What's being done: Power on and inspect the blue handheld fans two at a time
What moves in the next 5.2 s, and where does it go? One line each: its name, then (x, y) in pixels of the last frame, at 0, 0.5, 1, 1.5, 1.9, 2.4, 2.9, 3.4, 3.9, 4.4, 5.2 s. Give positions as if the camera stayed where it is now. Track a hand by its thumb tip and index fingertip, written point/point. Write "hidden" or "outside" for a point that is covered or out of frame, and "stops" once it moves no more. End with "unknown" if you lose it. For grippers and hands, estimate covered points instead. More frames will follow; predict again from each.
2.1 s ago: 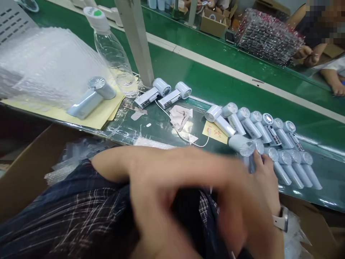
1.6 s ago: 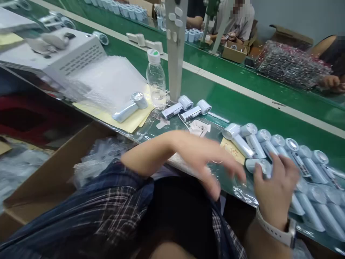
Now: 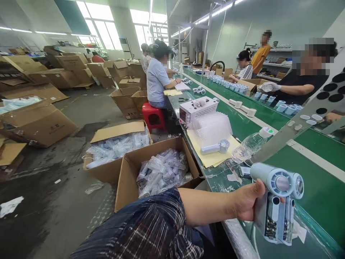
light blue handheld fan: (271, 198) (273, 205) (278, 207) (266, 202) (268, 207) (268, 207) (262, 193) (261, 202) (272, 251) (268, 249) (258, 230)
light blue handheld fan: (290, 205) (293, 214) (302, 218) (296, 218) (301, 225) (298, 220) (280, 199) (274, 211) outside outside (293, 253)
white charging cable: hidden hidden (254, 258) outside outside outside outside (270, 199) stops
white wiping cloth: (298, 230) (298, 230) (298, 230) (298, 230) (298, 230) (298, 230) (298, 230) (292, 231) outside outside (303, 252)
left hand: (253, 180)/(290, 204) (254, 184)/(277, 216) (265, 191)/(278, 221) (252, 167)/(274, 212) (255, 187)/(273, 223) (254, 188)/(275, 224) (249, 173)/(267, 200) (247, 181)/(262, 212) (262, 216)/outside (254, 219)/outside (258, 216)/(265, 255)

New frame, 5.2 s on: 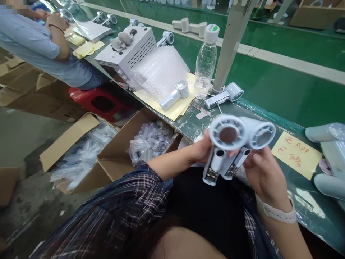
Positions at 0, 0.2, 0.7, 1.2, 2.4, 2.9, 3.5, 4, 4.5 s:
light blue handheld fan: (221, 147) (253, 171) (233, 131) (237, 132) (237, 132) (234, 128) (212, 116) (227, 127) (249, 144)
light blue handheld fan: (248, 147) (277, 139) (288, 150) (276, 149) (274, 149) (271, 148) (260, 137) (282, 142) (277, 160)
left hand: (213, 139)/(231, 160) (239, 185)/(245, 160) (246, 160)/(243, 134) (250, 158)/(239, 138) (246, 151)/(237, 136) (245, 147)/(234, 133) (231, 136)/(228, 133) (242, 142)/(238, 129) (251, 156)/(247, 142)
right hand: (249, 150)/(246, 133) (247, 169)/(247, 151) (271, 165)/(273, 154) (267, 165)/(263, 152) (274, 160)/(262, 153) (272, 155)/(262, 151) (252, 144)/(250, 139) (278, 155)/(267, 145) (282, 171)/(272, 162)

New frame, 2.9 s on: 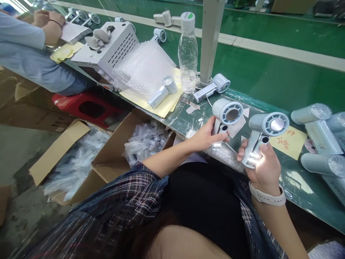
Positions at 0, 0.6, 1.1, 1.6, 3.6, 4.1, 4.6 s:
light blue handheld fan: (225, 119) (208, 110) (223, 120) (240, 134) (238, 126) (193, 109) (242, 142)
light blue handheld fan: (261, 135) (252, 126) (273, 128) (267, 146) hidden hidden (337, 178)
left hand: (234, 137)/(224, 124) (222, 127)/(219, 125) (231, 131)/(227, 120) (235, 142)/(235, 131) (229, 138)/(231, 120) (205, 74)/(192, 50) (245, 158)/(241, 111)
right hand: (260, 142)/(252, 138) (242, 133)/(241, 129) (265, 140)/(256, 133) (268, 155)/(260, 148) unknown

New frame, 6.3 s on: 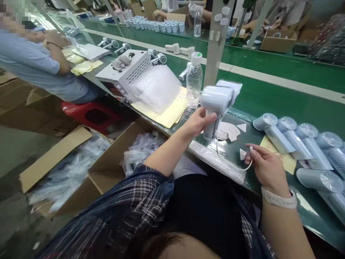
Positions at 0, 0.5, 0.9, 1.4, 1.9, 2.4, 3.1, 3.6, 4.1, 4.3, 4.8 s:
light blue handheld fan: (215, 109) (189, 125) (186, 125) (164, 125) (179, 132) (179, 134) (182, 132) (180, 135) (179, 136) (173, 135) (179, 134)
light blue handheld fan: (229, 99) (194, 122) (191, 119) (163, 122) (180, 126) (179, 127) (183, 129) (181, 131) (179, 133) (170, 133) (177, 133)
white charging cable: (234, 167) (206, 161) (200, 163) (201, 165) (202, 167) (204, 171) (197, 165) (196, 166) (195, 167) (200, 176) (200, 177)
left hand: (218, 114)/(222, 112) (196, 116)/(215, 131) (196, 126)/(215, 136) (179, 122)/(205, 134) (181, 130)/(207, 139) (182, 132)/(206, 139) (188, 133)/(208, 140) (187, 134)/(207, 141) (185, 134)/(205, 141) (181, 129)/(204, 138) (185, 123)/(205, 138)
right hand: (246, 150)/(244, 150) (212, 158)/(212, 167) (213, 156)/(211, 166) (214, 155)/(213, 165) (215, 158)/(215, 168) (214, 156)/(212, 166) (208, 161)/(208, 173) (206, 162)/(205, 172) (205, 162)/(204, 172) (203, 162)/(201, 167) (204, 163)/(202, 168)

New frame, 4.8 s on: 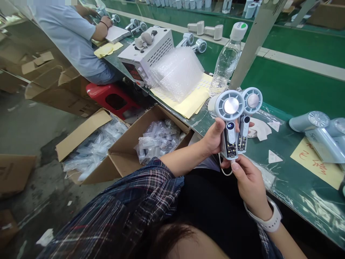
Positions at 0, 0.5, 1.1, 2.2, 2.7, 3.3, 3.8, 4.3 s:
light blue handheld fan: (230, 122) (215, 118) (231, 147) (229, 149) (260, 160) (258, 141) (255, 139) (247, 136)
light blue handheld fan: (247, 118) (234, 114) (251, 153) (249, 160) (284, 125) (309, 160) (299, 155) (288, 156)
white charging cable: (226, 173) (239, 109) stops
white wiping cloth: (260, 129) (260, 129) (273, 142) (294, 138) hidden hidden hidden hidden
left hand: (216, 111)/(233, 132) (200, 110)/(224, 127) (216, 138)/(235, 161) (220, 135)/(231, 161) (238, 175)/(243, 149) (263, 175)/(256, 147) (262, 164)/(254, 143) (253, 158)/(246, 139)
right hand: (231, 160)/(225, 164) (266, 141)/(272, 131) (269, 136)/(271, 113) (319, 110)/(288, 116) (248, 168)/(256, 152) (278, 173)/(282, 164) (273, 166)/(275, 159) (273, 163)/(267, 150)

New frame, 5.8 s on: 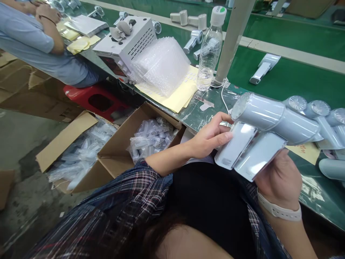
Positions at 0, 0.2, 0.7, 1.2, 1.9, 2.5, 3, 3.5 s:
light blue handheld fan: (247, 129) (250, 129) (239, 130) (248, 130) (257, 140) (258, 142) (249, 130) (259, 132)
light blue handheld fan: hidden (277, 143) (275, 147) (286, 147) (288, 157) (283, 160) (276, 144) (286, 149)
left hand: (237, 137)/(232, 126) (241, 137)/(236, 125) (237, 131)/(243, 142) (241, 150)/(244, 126) (252, 152)/(250, 136) (249, 155)/(255, 137) (248, 141)/(253, 130) (254, 147)/(258, 133)

